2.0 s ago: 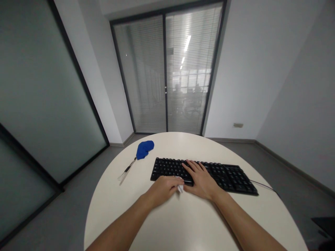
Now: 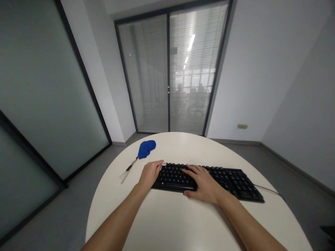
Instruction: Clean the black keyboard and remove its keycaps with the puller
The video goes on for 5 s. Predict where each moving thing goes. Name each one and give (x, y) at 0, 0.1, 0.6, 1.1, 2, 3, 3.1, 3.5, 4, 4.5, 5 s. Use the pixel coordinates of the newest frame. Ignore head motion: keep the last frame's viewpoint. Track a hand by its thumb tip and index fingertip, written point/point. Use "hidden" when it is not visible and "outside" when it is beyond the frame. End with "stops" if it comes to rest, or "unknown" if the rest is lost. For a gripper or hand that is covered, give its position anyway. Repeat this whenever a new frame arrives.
white cleaning wipe: (164, 165) (165, 165) (172, 173) (178, 186) (164, 165) (177, 165) (181, 164) (191, 164) (170, 165) (173, 179) (169, 171)
left hand: (160, 166)/(165, 162) (161, 166)/(166, 162) (167, 174)/(175, 171) (176, 184)/(182, 182) (161, 177)/(162, 162) stops
right hand: (186, 193)/(183, 170) (187, 193)/(183, 170) (187, 193)/(183, 170) (180, 185)/(178, 170) (169, 164)/(164, 163) (183, 163)/(177, 165) (188, 163)/(181, 166) (197, 163)/(189, 163) (178, 168)/(169, 168) (179, 178)/(170, 181) (174, 172)/(166, 173)

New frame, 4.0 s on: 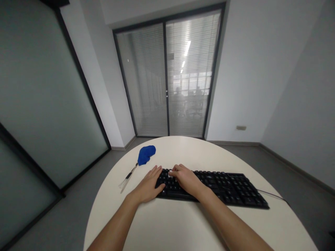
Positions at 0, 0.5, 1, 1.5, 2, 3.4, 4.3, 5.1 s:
white cleaning wipe: (171, 172) (173, 188) (169, 179) (173, 195) (175, 176) (179, 191) (181, 194) (180, 188)
right hand: (178, 175)/(169, 176) (179, 187)/(170, 190) (175, 180)/(166, 181) (181, 196)/(171, 200) (181, 180)/(172, 178) (187, 194)/(176, 195) (191, 196)/(179, 199) (188, 189)/(177, 190)

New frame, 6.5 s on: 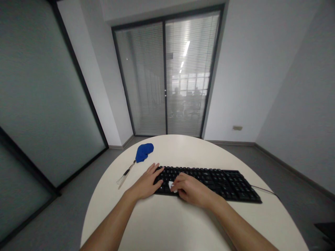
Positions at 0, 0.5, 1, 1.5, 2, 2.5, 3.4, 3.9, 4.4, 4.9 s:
white cleaning wipe: (172, 185) (188, 168) (182, 170) (170, 177) (184, 172) (184, 174) (173, 183) (188, 185) (187, 183) (177, 176)
right hand: (180, 189)/(170, 192) (192, 170)/(185, 166) (187, 175)/(178, 172) (176, 182)/(167, 181) (187, 172)/(182, 171) (187, 176)/(180, 175) (176, 186)/(169, 187) (194, 188)/(185, 189) (188, 182)/(182, 183) (179, 176)/(175, 175)

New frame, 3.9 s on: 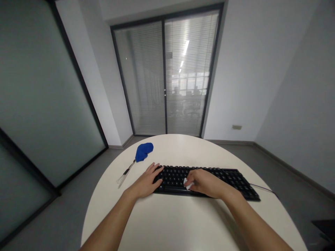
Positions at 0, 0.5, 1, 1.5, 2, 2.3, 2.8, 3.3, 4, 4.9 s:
white cleaning wipe: (188, 183) (187, 182) (177, 175) (177, 176) (181, 172) (180, 173) (180, 175) (190, 175) (196, 167) (184, 168)
right hand: (194, 187)/(185, 187) (187, 181)/(181, 181) (179, 175)/(174, 174) (180, 176)/(173, 174) (184, 171)/(181, 171) (182, 174)/(177, 173) (186, 175)/(178, 175) (194, 176)/(186, 176) (196, 167)/(192, 163) (188, 174)/(180, 165)

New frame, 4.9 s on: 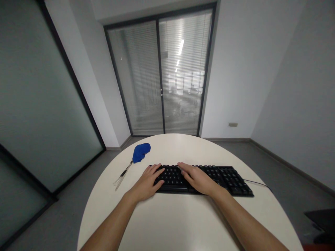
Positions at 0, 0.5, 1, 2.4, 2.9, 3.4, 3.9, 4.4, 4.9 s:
white cleaning wipe: (180, 167) (178, 171) (182, 173) (193, 170) (178, 182) (181, 182) (187, 174) (182, 173) (172, 172)
left hand: (162, 181)/(165, 169) (162, 181)/(165, 169) (162, 181)/(165, 169) (162, 181)/(164, 169) (162, 181)/(165, 169) (168, 190)/(168, 169) (168, 190)/(167, 169) unknown
right hand: (184, 173)/(177, 165) (183, 172)/(175, 169) (187, 173)/(178, 173) (197, 172)/(192, 171) (180, 181)/(173, 182) (187, 185)/(179, 183) (189, 176)/(183, 174) (185, 173)/(181, 172) (174, 174)/(167, 171)

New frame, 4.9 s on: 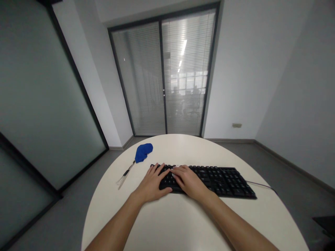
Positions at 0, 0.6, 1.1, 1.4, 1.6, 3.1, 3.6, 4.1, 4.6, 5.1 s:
white cleaning wipe: (174, 172) (176, 174) (197, 169) (190, 171) (183, 175) (185, 179) (191, 185) (179, 191) (198, 190) (210, 188)
right hand: (176, 175)/(169, 171) (181, 175)/(172, 175) (204, 171)/(195, 170) (196, 175)/(187, 174) (190, 180)/(181, 179) (190, 183)/(181, 181) (197, 189)/(186, 188) (185, 193)/(175, 194) (205, 192)/(193, 193) (218, 191)/(206, 191)

